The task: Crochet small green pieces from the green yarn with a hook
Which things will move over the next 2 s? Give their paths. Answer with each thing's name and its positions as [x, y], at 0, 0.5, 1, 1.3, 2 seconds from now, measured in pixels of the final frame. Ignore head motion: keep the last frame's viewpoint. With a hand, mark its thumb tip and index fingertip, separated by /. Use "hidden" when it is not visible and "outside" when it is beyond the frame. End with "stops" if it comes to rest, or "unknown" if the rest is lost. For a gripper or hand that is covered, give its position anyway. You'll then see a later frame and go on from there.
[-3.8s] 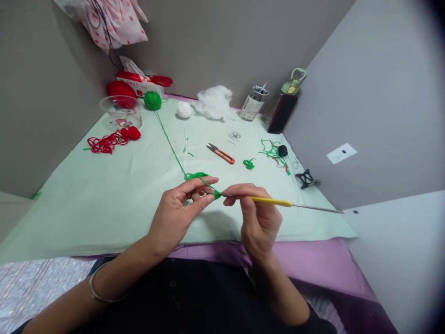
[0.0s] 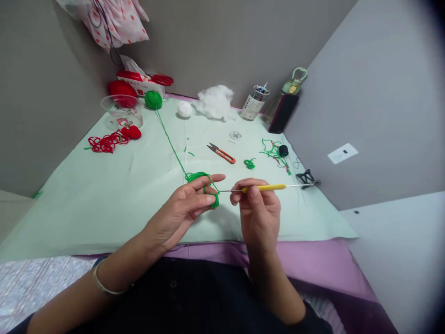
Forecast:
yellow-handled crochet hook: [266, 187] [261, 192] [263, 184] [272, 216] [267, 198]
right hand: [250, 185]/[242, 186] [240, 187]/[231, 187] [249, 184]/[238, 190] [239, 203]/[227, 196] [233, 194]/[224, 188]

